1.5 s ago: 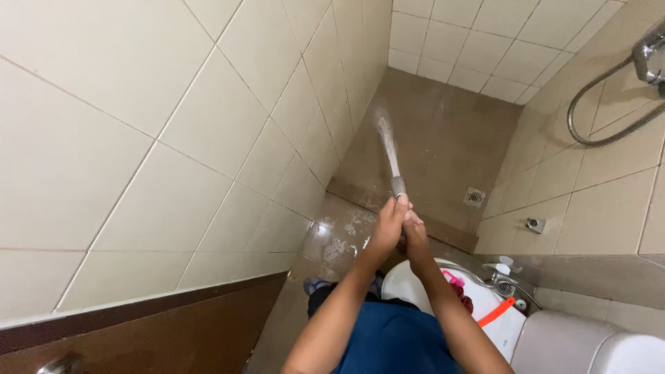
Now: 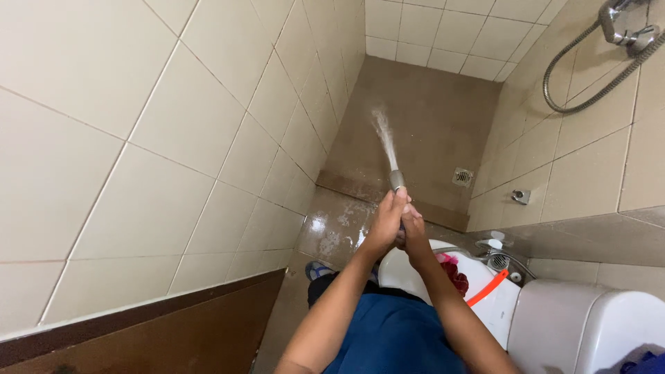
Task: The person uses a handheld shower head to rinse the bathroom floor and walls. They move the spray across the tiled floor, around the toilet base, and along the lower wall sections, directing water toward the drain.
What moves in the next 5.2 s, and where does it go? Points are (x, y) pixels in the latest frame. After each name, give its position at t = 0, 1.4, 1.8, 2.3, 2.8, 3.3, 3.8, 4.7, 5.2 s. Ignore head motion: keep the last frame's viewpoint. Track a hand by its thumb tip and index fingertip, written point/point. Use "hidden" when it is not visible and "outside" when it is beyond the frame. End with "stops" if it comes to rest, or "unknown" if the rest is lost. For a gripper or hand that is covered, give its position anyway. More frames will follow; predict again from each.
handheld metal spray head with hose: (398, 186) (414, 185) (417, 189) (424, 192) (427, 194) (431, 196) (435, 197) (447, 201) (455, 204)
left hand: (401, 189)/(408, 200) (416, 190)/(423, 201) (419, 193)/(427, 205) (426, 197)/(432, 208) (430, 200)/(435, 212) (435, 201)/(438, 214) (439, 201)/(442, 215) (451, 206)/(452, 219) (458, 209)/(458, 221)
right hand: (405, 205)/(397, 219) (418, 206)/(404, 211) (421, 210)/(407, 214) (428, 212)/(413, 213) (431, 215)/(416, 213) (436, 218)/(419, 216) (439, 218)/(423, 219) (450, 223)/(433, 222) (457, 225)/(439, 225)

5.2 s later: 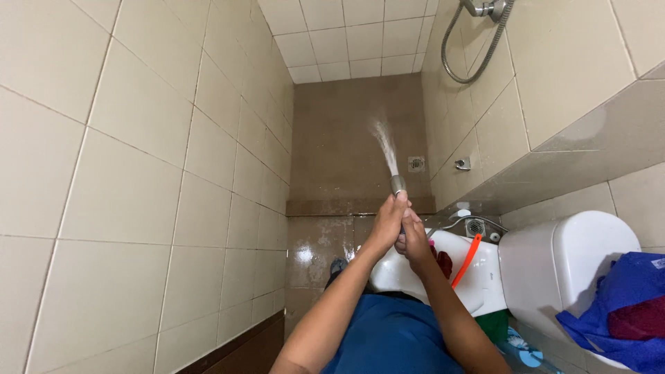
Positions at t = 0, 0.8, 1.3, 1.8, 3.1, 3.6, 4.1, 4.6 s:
handheld metal spray head with hose: (399, 190) (412, 197) (416, 202) (423, 208) (430, 215) (422, 211) (419, 207) (413, 202)
left hand: (402, 193)/(408, 204) (414, 200)/(420, 213) (417, 207)/(423, 220) (423, 212)/(427, 225) (431, 219)/(435, 232) (425, 215)/(429, 228) (419, 212)/(428, 222) (416, 208)/(422, 218)
right hand: (406, 208)/(394, 213) (418, 217)/(405, 219) (421, 224)/(407, 224) (426, 229)/(411, 233) (433, 237)/(419, 230) (427, 231)/(412, 234) (423, 228)/(411, 228) (418, 223)/(404, 220)

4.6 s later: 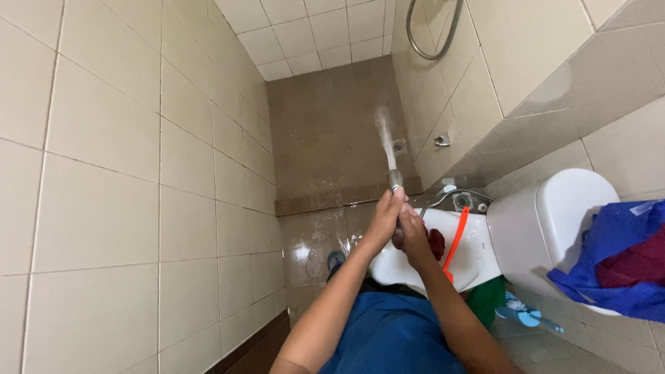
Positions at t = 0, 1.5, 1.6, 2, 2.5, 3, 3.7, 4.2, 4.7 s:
handheld metal spray head with hose: (396, 185) (388, 189) (388, 189) (381, 192) (373, 190) (366, 192) (361, 217) (360, 232) (360, 221)
left hand: (399, 190)/(406, 199) (391, 195)/(398, 205) (391, 195)/(397, 205) (384, 196)/(393, 206) (377, 195)/(385, 203) (366, 198)/(380, 203) (365, 226)/(375, 229) (364, 244)/(374, 244) (364, 228)/(375, 233)
right hand: (403, 205)/(389, 203) (397, 209)/(384, 209) (397, 210)/(384, 213) (391, 210)/(377, 211) (384, 207)/(371, 209) (377, 210)/(373, 222) (375, 236)/(362, 239) (376, 252)/(364, 258) (376, 239)/(362, 240)

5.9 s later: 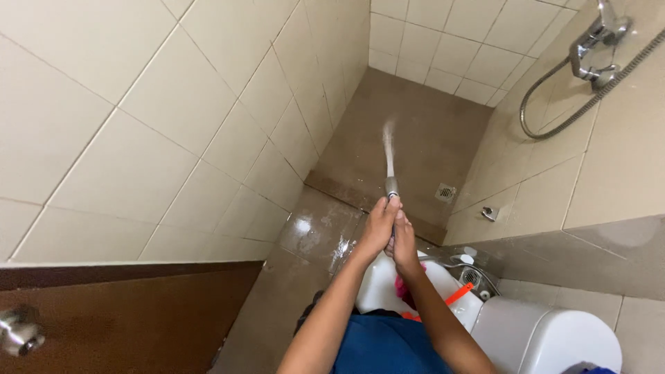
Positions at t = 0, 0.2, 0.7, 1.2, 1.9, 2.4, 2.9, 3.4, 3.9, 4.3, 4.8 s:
handheld metal spray head with hose: (393, 192) (390, 194) (382, 197) (375, 195) (358, 175) (362, 171) (367, 187) (373, 191) (366, 196) (362, 202) (361, 204)
left hand: (395, 199)/(398, 208) (393, 201)/(395, 208) (385, 205)/(388, 213) (379, 204)/(384, 211) (362, 177)/(370, 194) (361, 173)/(373, 184) (368, 193)/(378, 201) (375, 197)/(382, 204) (367, 205)/(376, 209) (365, 211)/(372, 219) (362, 214)/(371, 222)
right hand: (401, 211)/(387, 221) (400, 214)/(386, 222) (392, 217)/(379, 224) (386, 214)/(374, 223) (371, 191)/(365, 209) (369, 191)/(359, 199) (376, 210)/(368, 225) (382, 211)/(375, 227) (374, 218)/(365, 229) (370, 220)/(357, 231) (369, 222)/(357, 233)

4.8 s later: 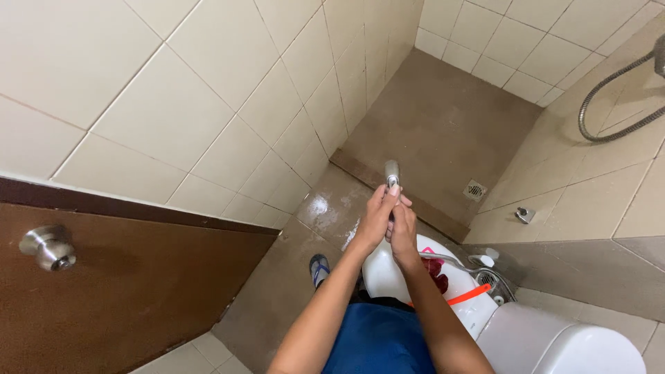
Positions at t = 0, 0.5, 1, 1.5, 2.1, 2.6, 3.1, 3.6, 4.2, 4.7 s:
handheld metal spray head with hose: (393, 179) (396, 181) (401, 178) (393, 181) (375, 191) (360, 201) (344, 217) (340, 227) (346, 236) (357, 238)
left hand: (394, 188)/(401, 199) (398, 191)/(405, 202) (400, 189)/(410, 194) (391, 193)/(403, 204) (373, 203)/(385, 214) (358, 214)/(368, 220) (343, 230)/(352, 241) (336, 242)/(350, 252) (339, 254)/(351, 263) (352, 254)/(363, 265)
right hand: (398, 199)/(383, 209) (401, 202)/(385, 202) (406, 201)/(393, 212) (399, 205)/(385, 212) (383, 213)/(371, 222) (369, 222)/(359, 232) (356, 237)/(346, 252) (351, 249)/(341, 262) (356, 257)/(346, 272) (366, 257)/(353, 270)

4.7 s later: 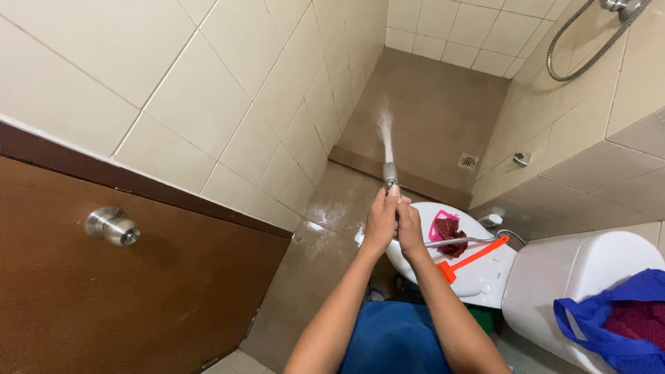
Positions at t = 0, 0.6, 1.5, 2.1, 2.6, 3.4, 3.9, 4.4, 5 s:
handheld metal spray head with hose: (391, 181) (412, 179) (446, 178) (458, 177) (475, 179) (487, 184) (470, 185) (455, 185) (461, 172)
left hand: (393, 188)/(403, 201) (416, 188)/(423, 197) (453, 187)/(456, 198) (466, 186)/(469, 195) (480, 187)/(481, 198) (493, 193)/(493, 202) (479, 193)/(481, 201) (459, 193)/(463, 202) (468, 181)/(472, 189)
right hand: (401, 200)/(390, 216) (421, 199)/(408, 213) (452, 200)/(440, 218) (463, 202)/(447, 213) (477, 201)/(459, 216) (488, 208)/(467, 221) (474, 208)/(458, 222) (460, 207)/(443, 216) (468, 196)/(453, 209)

